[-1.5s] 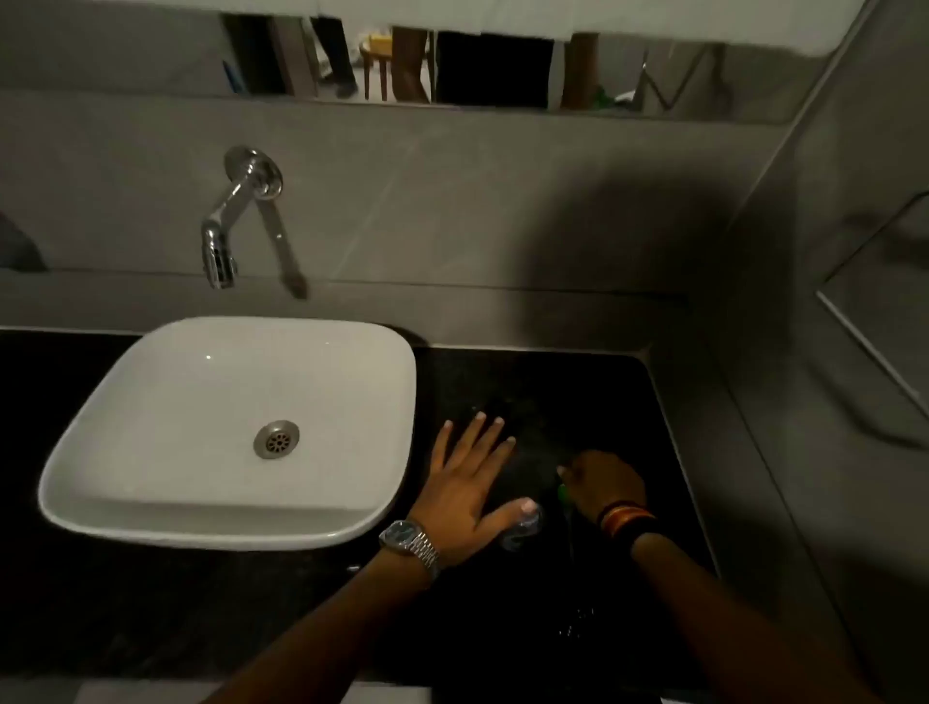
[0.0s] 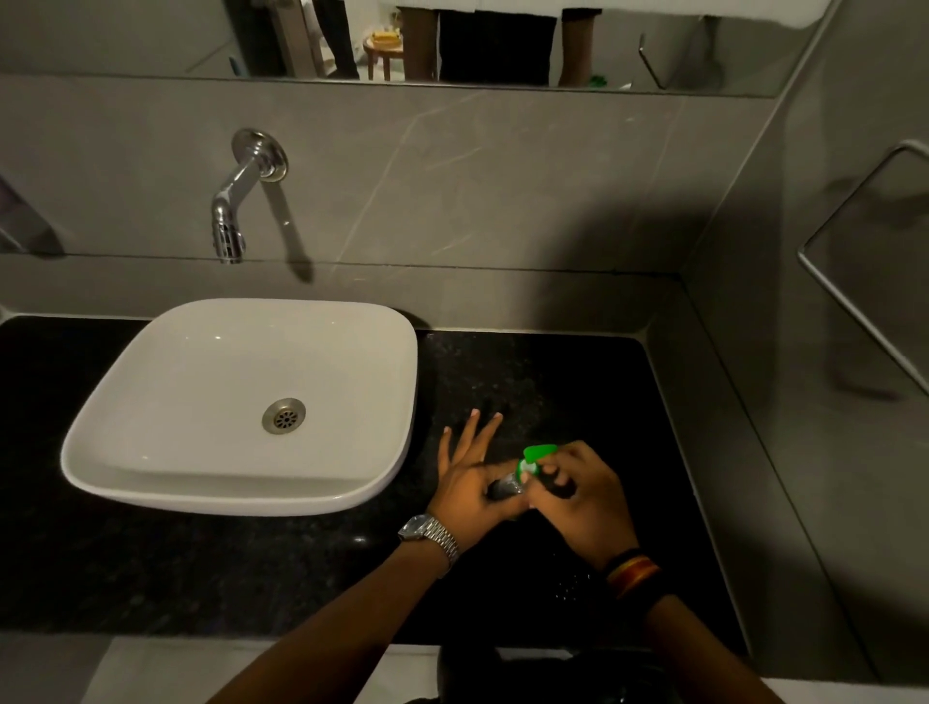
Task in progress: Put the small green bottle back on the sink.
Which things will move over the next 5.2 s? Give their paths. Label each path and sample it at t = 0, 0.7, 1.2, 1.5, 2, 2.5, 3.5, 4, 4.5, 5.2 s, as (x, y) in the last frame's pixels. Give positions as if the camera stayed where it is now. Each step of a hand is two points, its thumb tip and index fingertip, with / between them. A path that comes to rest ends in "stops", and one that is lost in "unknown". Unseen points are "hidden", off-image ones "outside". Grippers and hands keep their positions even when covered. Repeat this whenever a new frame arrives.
green pump top of a small bottle: (534, 459) (529, 472) (523, 461) (527, 460) (531, 469) (525, 472) (522, 466) (521, 469) (530, 480) (529, 480)
right hand: (528, 484)/(536, 480) (518, 490)/(539, 474) (510, 486)/(538, 467) (516, 486)/(534, 473) (515, 482)/(539, 468) (520, 492)/(529, 458) (521, 486)/(524, 463) (527, 473)/(510, 455) (537, 475)/(516, 485) (532, 479)/(514, 485)

